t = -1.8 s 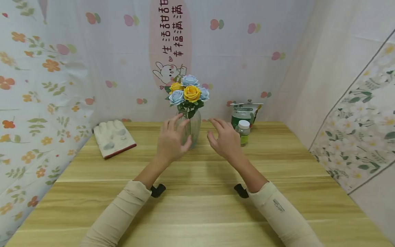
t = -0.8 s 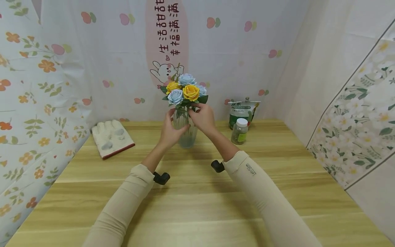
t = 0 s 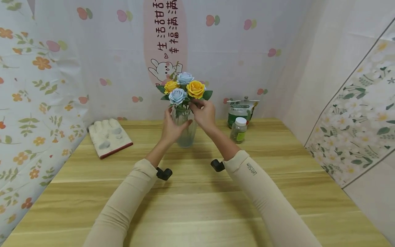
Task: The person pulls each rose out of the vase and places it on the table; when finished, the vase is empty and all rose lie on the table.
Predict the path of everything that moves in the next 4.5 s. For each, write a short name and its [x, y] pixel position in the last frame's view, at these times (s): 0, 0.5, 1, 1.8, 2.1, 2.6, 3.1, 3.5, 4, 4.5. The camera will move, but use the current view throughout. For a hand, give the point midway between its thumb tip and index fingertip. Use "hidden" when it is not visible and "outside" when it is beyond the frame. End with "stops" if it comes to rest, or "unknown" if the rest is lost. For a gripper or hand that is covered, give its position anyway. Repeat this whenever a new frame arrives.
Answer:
yellow rose: [196, 90] [202, 94] [203, 94] [245, 88] [263, 85] [294, 78] [295, 91] [286, 105] [276, 121] [272, 133]
right hand: [191, 102] [195, 104] [194, 102] [219, 93] [233, 89] [257, 91] [269, 113] [276, 130] [279, 146] [282, 155]

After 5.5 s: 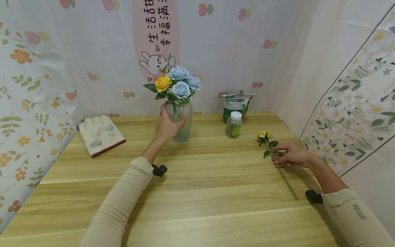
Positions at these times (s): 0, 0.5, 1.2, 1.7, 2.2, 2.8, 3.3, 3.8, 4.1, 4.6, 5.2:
right hand: [277, 155] [279, 155] [282, 146] [266, 138] [242, 131] [212, 120] [195, 102] [185, 103] [181, 103] [181, 103] [183, 101]

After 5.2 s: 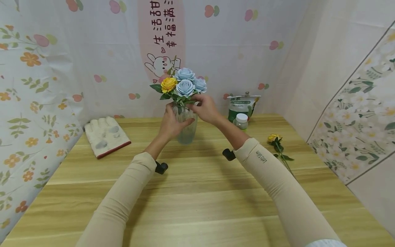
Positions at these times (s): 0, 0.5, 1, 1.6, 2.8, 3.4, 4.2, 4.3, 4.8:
light blue rose: [185, 89] [190, 89] [195, 88] [193, 90] [206, 79] [233, 64] [266, 54] [265, 55] [248, 77]
right hand: [188, 103] [189, 101] [191, 99] [190, 101] [196, 95] [208, 86] [232, 94] [234, 98] [239, 118]

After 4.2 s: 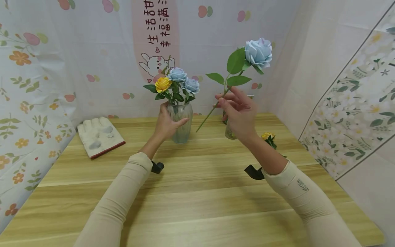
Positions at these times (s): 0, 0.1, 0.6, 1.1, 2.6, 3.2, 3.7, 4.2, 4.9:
light blue rose: [258, 54] [257, 55] [241, 76] [238, 95] [244, 133] [245, 137] stops
right hand: [226, 93] [228, 97] [233, 117] [241, 129] [259, 157] [260, 158] [260, 156] [256, 149] [241, 147]

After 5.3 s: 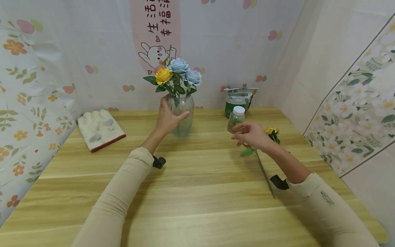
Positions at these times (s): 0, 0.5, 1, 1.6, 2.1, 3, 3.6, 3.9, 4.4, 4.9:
right hand: [235, 134] [223, 127] [217, 121] [211, 114] [209, 109] [211, 105] [210, 100] [207, 96] [192, 91] [182, 88]

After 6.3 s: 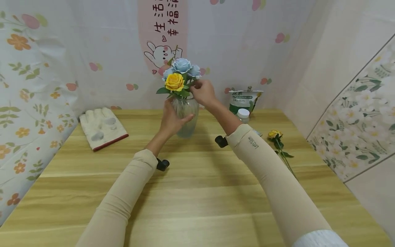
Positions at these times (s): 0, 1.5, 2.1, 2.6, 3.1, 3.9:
light blue rose: [194, 71] [207, 78] [204, 79] [204, 84] [211, 89] [227, 87]
right hand: [192, 86] [197, 88] [193, 86] [194, 88] [195, 93] [210, 95]

